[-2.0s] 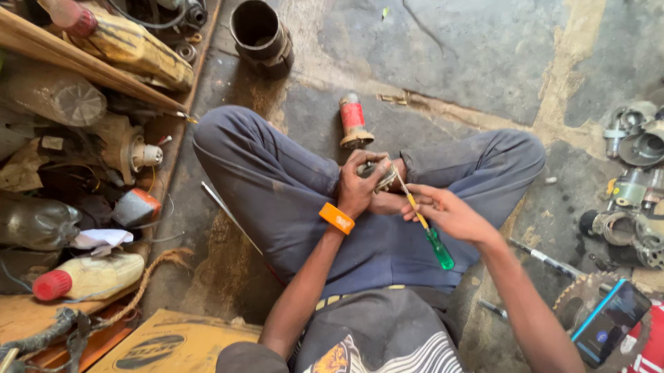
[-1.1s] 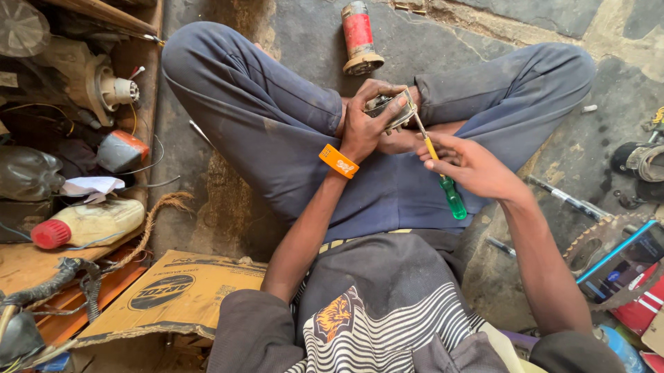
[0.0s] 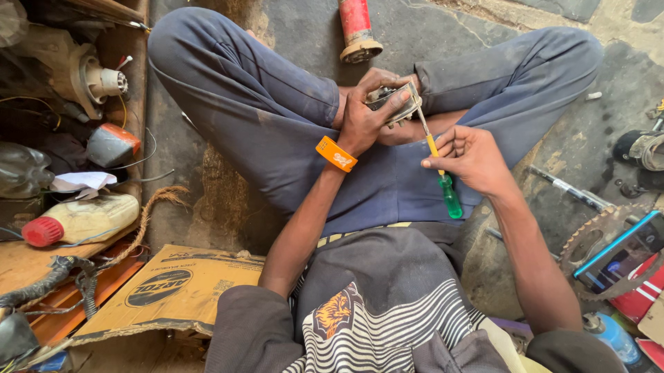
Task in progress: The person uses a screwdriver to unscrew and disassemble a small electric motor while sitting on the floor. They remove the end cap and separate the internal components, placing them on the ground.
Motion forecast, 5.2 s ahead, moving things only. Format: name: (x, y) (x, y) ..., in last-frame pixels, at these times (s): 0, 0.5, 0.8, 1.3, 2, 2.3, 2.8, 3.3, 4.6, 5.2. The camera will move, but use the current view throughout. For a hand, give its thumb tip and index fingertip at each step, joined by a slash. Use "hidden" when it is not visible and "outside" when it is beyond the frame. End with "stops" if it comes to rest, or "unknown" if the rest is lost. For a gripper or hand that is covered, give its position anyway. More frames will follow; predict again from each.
green and yellow screwdriver: (436, 155) (443, 161) (434, 160) (436, 161) (433, 165) (429, 166) (428, 170) (433, 171) (419, 161) (423, 166)
right hand: (427, 162)/(430, 149) (441, 161)/(428, 150) (425, 165)/(433, 153) (435, 166)/(424, 155) (434, 166)/(420, 144) (420, 168)/(423, 156) (429, 174)/(425, 166) (425, 173)/(415, 167) (407, 161)/(416, 148) (422, 173)/(419, 164)

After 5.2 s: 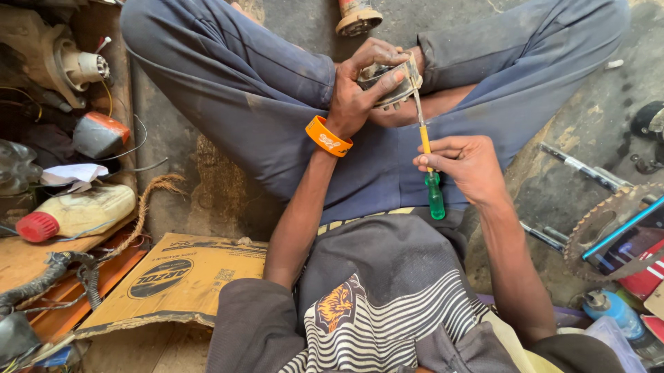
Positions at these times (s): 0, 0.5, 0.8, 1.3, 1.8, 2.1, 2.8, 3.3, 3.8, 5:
green and yellow screwdriver: (426, 151) (428, 143) (441, 133) (431, 95) (435, 100) (453, 85) (447, 150) (453, 158) (455, 159) (427, 163)
round motor housing with beige pinned cap: (392, 83) (390, 81) (392, 82) (400, 106) (399, 110) (400, 109) (394, 89) (396, 90) stops
left hand: (401, 78)/(405, 65) (395, 64)/(399, 59) (393, 61)/(401, 64) (412, 88)/(418, 95) (415, 95)/(418, 105) (410, 87)/(418, 95) (392, 65)/(405, 67) (395, 67)/(410, 68) (395, 67)/(409, 66) (407, 85)/(411, 71)
right hand: (425, 158)/(422, 149) (426, 152)/(429, 133) (439, 147)/(433, 147) (418, 120)/(423, 103) (425, 126)/(426, 114) (433, 119)/(435, 110) (455, 168)/(449, 139) (463, 169)/(450, 145) (463, 167)/(450, 144) (437, 162)/(415, 163)

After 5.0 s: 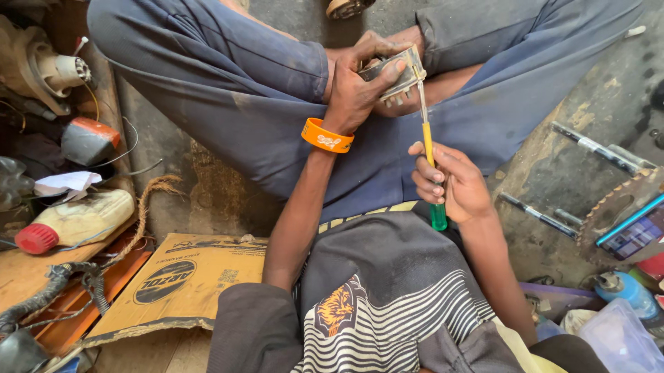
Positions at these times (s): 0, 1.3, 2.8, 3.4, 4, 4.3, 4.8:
green and yellow screwdriver: (428, 150) (442, 140) (443, 142) (438, 145) (435, 146) (437, 146) (450, 131)
right hand: (439, 148)/(416, 151) (439, 135)/(431, 125) (443, 137)/(432, 129) (436, 138)/(427, 129) (432, 141)/(420, 131) (425, 143)/(434, 136) (437, 132)/(433, 124)

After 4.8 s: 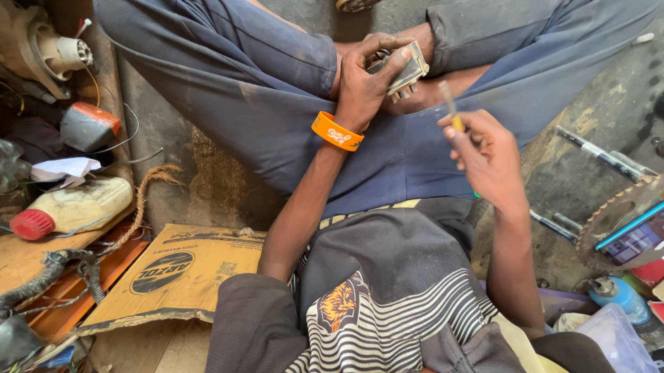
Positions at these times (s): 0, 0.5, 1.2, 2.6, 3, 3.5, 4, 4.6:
green and yellow screwdriver: (459, 130) (448, 87) (502, 115) (450, 136) (451, 140) (445, 145) (442, 141) (462, 111)
round motor housing with beige pinned cap: (400, 69) (400, 71) (399, 64) (389, 66) (385, 65) (397, 73) (398, 74) (423, 18)
small brass screw: hidden hidden hidden (393, 45) (393, 46) (413, 58) (420, 69) (451, 15)
left hand: (407, 53)/(412, 48) (405, 52)/(409, 50) (418, 78)/(413, 49) (366, 44)/(383, 40) (370, 44)/(387, 39) (397, 63)/(405, 48) (405, 62)/(413, 46) outside
right hand: (446, 130)/(442, 122) (428, 78)/(431, 73) (475, 111)/(469, 105) (465, 176)/(458, 145) (479, 173)/(449, 165) (453, 164)/(440, 154) (443, 150)/(431, 141) (462, 106)/(453, 95)

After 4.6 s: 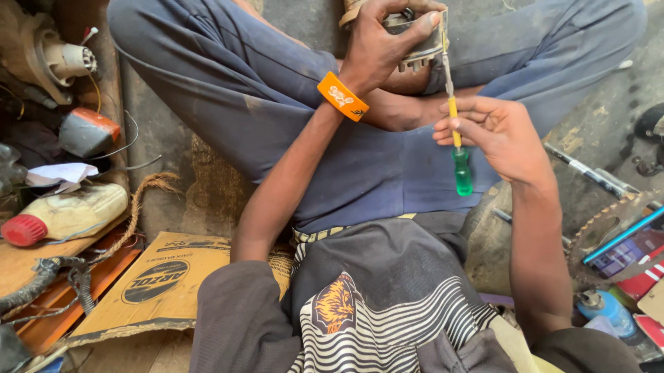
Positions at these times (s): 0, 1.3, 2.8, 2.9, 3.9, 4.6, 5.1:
green and yellow screwdriver: (454, 124) (444, 141) stops
round motor housing with beige pinned cap: (418, 37) (405, 7) outside outside outside outside outside
left hand: (436, 18)/(440, 11) outside outside outside unknown
right hand: (454, 120)/(446, 110) outside outside outside outside outside outside

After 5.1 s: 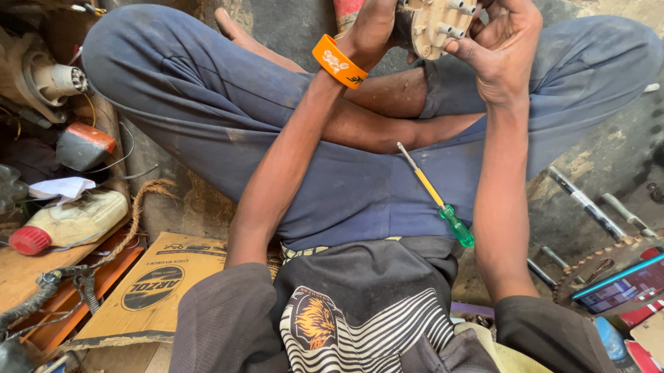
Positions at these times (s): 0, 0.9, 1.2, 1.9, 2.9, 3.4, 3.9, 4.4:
round motor housing with beige pinned cap: (436, 23) outside outside stops
red cylindrical motor part with metal flange: (348, 12) (348, 12) outside outside outside outside outside outside
left hand: outside/(428, 18) outside outside outside outside outside outside outside
right hand: (446, 43)/outside outside outside outside outside outside (374, 1)/outside (374, 12)/outside

